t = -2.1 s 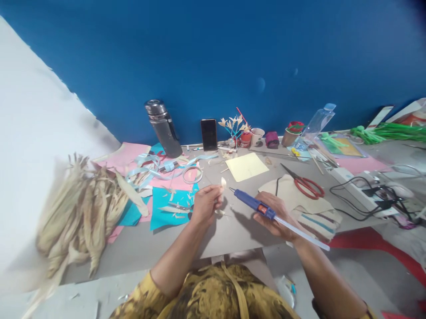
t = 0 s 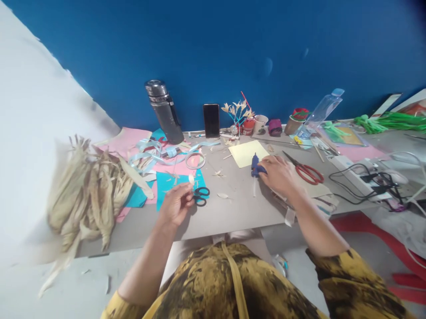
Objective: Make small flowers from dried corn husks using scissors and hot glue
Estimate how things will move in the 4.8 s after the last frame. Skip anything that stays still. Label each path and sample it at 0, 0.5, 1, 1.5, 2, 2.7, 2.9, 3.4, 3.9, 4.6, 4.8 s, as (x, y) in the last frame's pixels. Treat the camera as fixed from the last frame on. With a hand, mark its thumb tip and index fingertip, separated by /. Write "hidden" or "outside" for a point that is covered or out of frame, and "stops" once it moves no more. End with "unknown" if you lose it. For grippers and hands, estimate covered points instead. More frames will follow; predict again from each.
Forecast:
small corn husk flower: (192, 181) (197, 183) (204, 180) (217, 182) stops
corn husk petal: (223, 196) (223, 190) (223, 184) stops
left hand: (195, 187)/(188, 189) (200, 189)/(196, 191) (205, 186)/(203, 188) (219, 187)/(215, 189) (219, 189)/(217, 190) (218, 190)/(217, 192) (217, 190)/(217, 193) (220, 189)/(218, 196) (219, 188)/(219, 197) (220, 191)/(218, 189) (219, 192)/(216, 190)
right hand: (259, 174)/(256, 170) (216, 197)/(222, 195) (220, 179)/(223, 184) (223, 177)/(225, 180) (222, 178)/(224, 181) (221, 181)/(222, 178) (222, 182)/(222, 178) (224, 183)/(223, 179) (224, 183)/(226, 180) (221, 185)/(221, 189) (221, 185)/(222, 190)

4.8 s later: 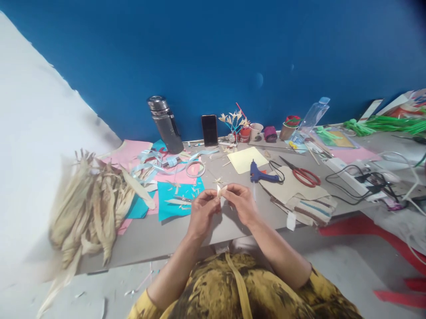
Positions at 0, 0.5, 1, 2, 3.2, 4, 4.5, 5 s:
small corn husk flower: (219, 191) (220, 191) (218, 192) (221, 195) (208, 166) stops
left hand: (220, 199)/(217, 196) (216, 198)/(214, 198) (219, 195)/(218, 200) (218, 200)/(216, 200) (212, 170)/(210, 175) (204, 166)/(203, 169) (206, 169)/(202, 170) (207, 169)/(205, 173)
right hand: (222, 191)/(223, 196) (224, 190)/(226, 196) (222, 192)/(225, 200) (225, 193)/(228, 201) (235, 166)/(237, 172) (208, 161)/(212, 167) (209, 164)/(211, 169) (210, 166)/(211, 168)

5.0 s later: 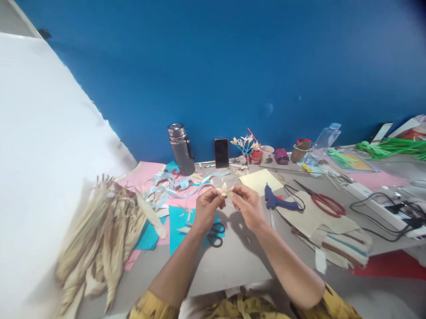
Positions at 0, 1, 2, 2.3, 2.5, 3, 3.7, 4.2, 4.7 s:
blue hot glue gun: (272, 200) (272, 200) (272, 200) (272, 200) (272, 200) (272, 201) (276, 201) (286, 207) (277, 221)
small corn husk flower: (224, 191) (225, 192) (233, 200) (234, 202) (235, 201) (229, 197) (230, 201) (232, 201) (239, 208)
left hand: (225, 195)/(223, 199) (226, 196)/(223, 200) (234, 205)/(231, 206) (236, 207)/(232, 208) (236, 207)/(233, 208) (232, 204)/(225, 205) (232, 206)/(227, 204) (232, 207)/(229, 206) (239, 212)/(236, 211)
right hand: (230, 193)/(229, 195) (228, 199)/(230, 203) (237, 202)/(239, 209) (239, 202)/(241, 210) (249, 203)/(248, 206) (282, 204)/(278, 200) (287, 208)/(279, 198) (283, 216)/(282, 211) (275, 235)/(277, 226)

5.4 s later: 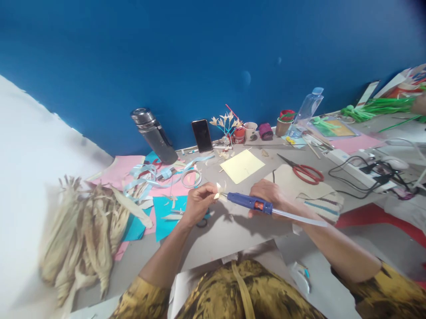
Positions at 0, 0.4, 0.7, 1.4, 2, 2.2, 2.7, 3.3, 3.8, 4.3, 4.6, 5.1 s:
blue hot glue gun: (249, 202) (249, 203) (249, 203) (250, 192) (249, 185) stops
small corn husk flower: (218, 193) (219, 194) (219, 194) (214, 189) (215, 191) (214, 190) (214, 189) (214, 188) (216, 187) (215, 187) (209, 183) (211, 183)
left hand: (221, 196)/(217, 197) (220, 197)/(218, 197) (221, 196)/(218, 197) (216, 194)/(212, 194) (216, 195)/(214, 196) (215, 194)/(213, 193) (213, 193)/(209, 195) (215, 193)/(209, 192) (216, 194)/(213, 191) (215, 195)/(207, 194) (211, 189)/(205, 191) (210, 189)/(204, 191)
right hand: (247, 215)/(254, 207) (247, 215)/(255, 207) (246, 215)/(256, 207) (253, 197)/(253, 194) (225, 194)/(221, 194) (217, 195)/(218, 197) (215, 193)/(216, 195) (216, 193)/(216, 192) (219, 191)/(218, 192) (233, 189)/(236, 183) (251, 182)/(253, 186) (225, 177)/(225, 168)

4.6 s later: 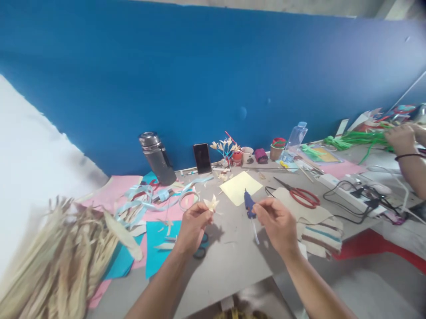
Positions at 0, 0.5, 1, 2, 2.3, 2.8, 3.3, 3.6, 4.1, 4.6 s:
small corn husk flower: (212, 206) (215, 206) (212, 204) (215, 210) (213, 206) (212, 209) (214, 208) (215, 209) (216, 211) (210, 216)
left hand: (214, 212)/(208, 214) (213, 212)/(207, 214) (211, 211)/(206, 214) (216, 216)/(207, 216) (213, 213)/(207, 212) (212, 218)/(206, 220) (212, 214)/(208, 217) (212, 217)/(210, 217) (214, 219)/(210, 220) (213, 221)/(209, 221)
right hand: (254, 205)/(256, 209) (230, 199)/(229, 190) (233, 198)/(235, 205) (224, 206)/(228, 203) (229, 201)/(231, 198) (216, 215)/(219, 203) (217, 213)/(222, 205) (218, 216)/(225, 208) (222, 219)/(224, 212) (229, 217)/(229, 217)

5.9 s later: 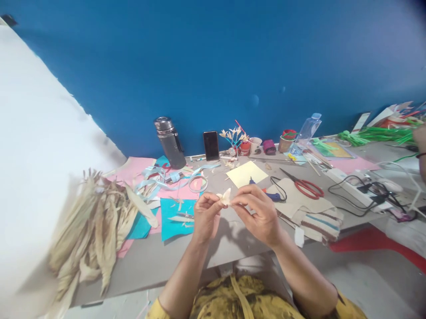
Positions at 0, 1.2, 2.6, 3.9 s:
small corn husk flower: (224, 198) (229, 197) (228, 209) (231, 206)
left hand: (225, 202)/(216, 203) (230, 203)/(223, 202) (237, 216)/(232, 214) (235, 208)/(227, 211)

